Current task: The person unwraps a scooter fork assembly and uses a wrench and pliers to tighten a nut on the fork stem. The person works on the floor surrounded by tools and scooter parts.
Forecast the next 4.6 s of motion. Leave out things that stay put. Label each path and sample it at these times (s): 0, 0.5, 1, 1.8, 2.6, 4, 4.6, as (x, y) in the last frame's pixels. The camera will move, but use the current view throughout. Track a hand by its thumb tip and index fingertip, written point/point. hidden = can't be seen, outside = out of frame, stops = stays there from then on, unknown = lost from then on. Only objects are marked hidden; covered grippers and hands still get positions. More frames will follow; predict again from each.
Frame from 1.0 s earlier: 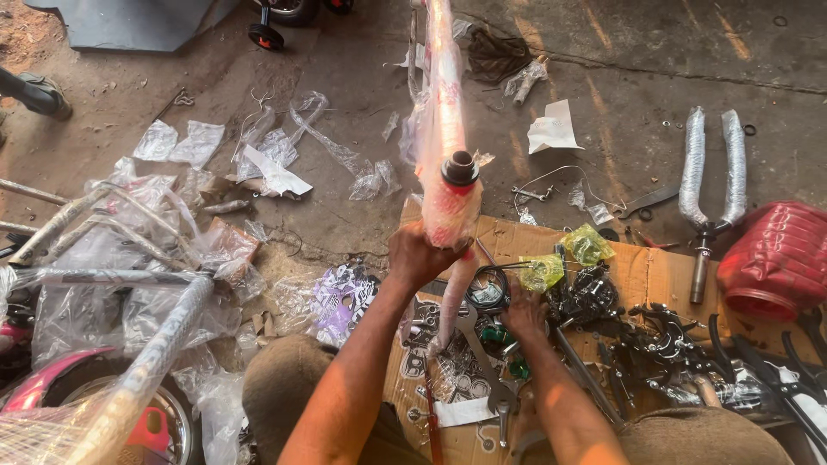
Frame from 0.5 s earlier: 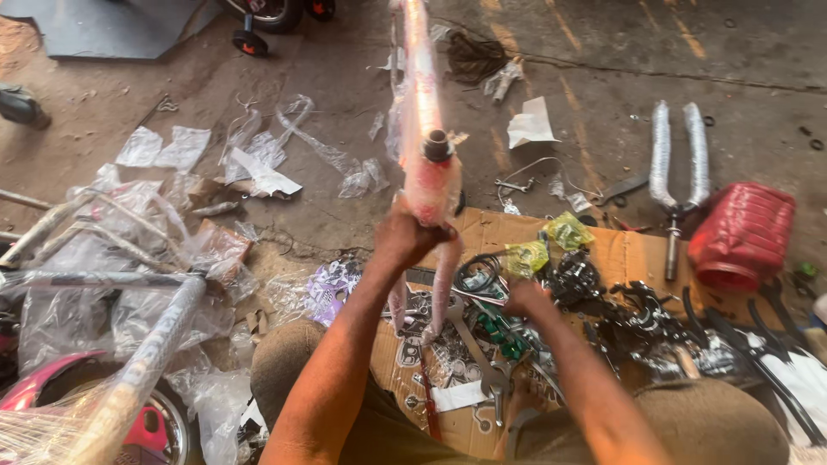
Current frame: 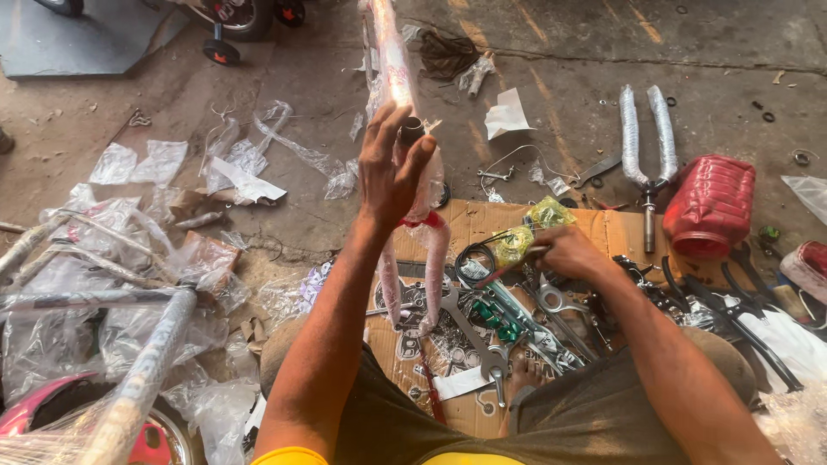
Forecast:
red-handled slip-joint pliers: (514, 262) (552, 212) (524, 200) (478, 191) (477, 187) (468, 133) (460, 125)
pink plastic-wrapped fork and frame assembly: (416, 194) (417, 193) (415, 174) (415, 174) (415, 174) (414, 194) (418, 196)
left hand: (434, 140)/(406, 105) (436, 142)/(402, 108) (474, 190)/(459, 178) (456, 193)/(465, 179) (465, 194)/(472, 182) (437, 226)/(425, 212) (441, 229)/(428, 217)
right hand: (538, 260)/(527, 255) (588, 186)/(574, 189) (553, 172)/(533, 185) (491, 196)/(472, 186) (479, 194)/(469, 182) (505, 164)/(483, 115) (507, 134)/(462, 100)

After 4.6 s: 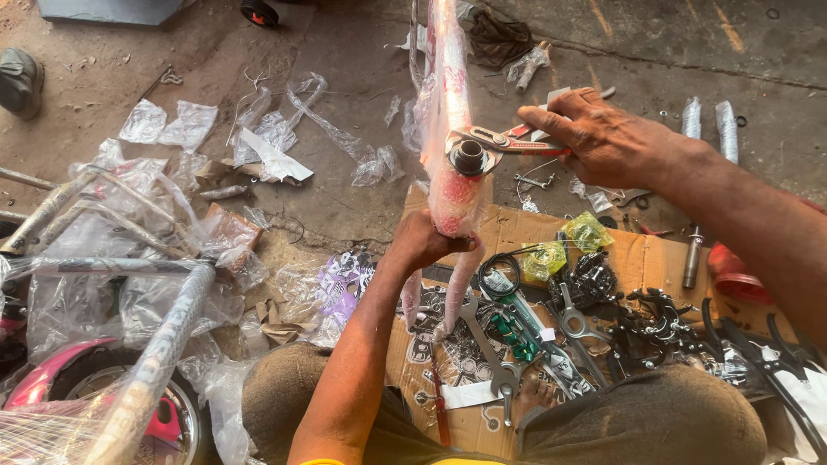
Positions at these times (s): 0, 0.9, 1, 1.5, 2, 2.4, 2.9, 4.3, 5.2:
red-handled slip-joint pliers: (514, 142) (546, 167) (548, 164) (532, 160) (533, 158) (533, 160) (527, 164) (532, 154) (533, 170)
pink plastic-wrapped fork and frame assembly: (455, 209) (471, 221) (471, 216) (464, 224) stops
left hand: (475, 248)/(462, 231) (487, 261)/(469, 247) (488, 249)/(455, 245) (474, 264)/(471, 245) (475, 262)/(472, 242) (476, 263)/(470, 241) (478, 255)/(448, 252) (475, 263)/(466, 244) (478, 256)/(447, 249)
right hand: (565, 158)/(521, 115) (580, 181)/(549, 149) (604, 183)/(571, 147) (565, 167)/(528, 128) (585, 163)/(529, 126) (572, 173)/(530, 141) (560, 175)/(529, 145) (565, 169)/(525, 129) (589, 184)/(566, 173)

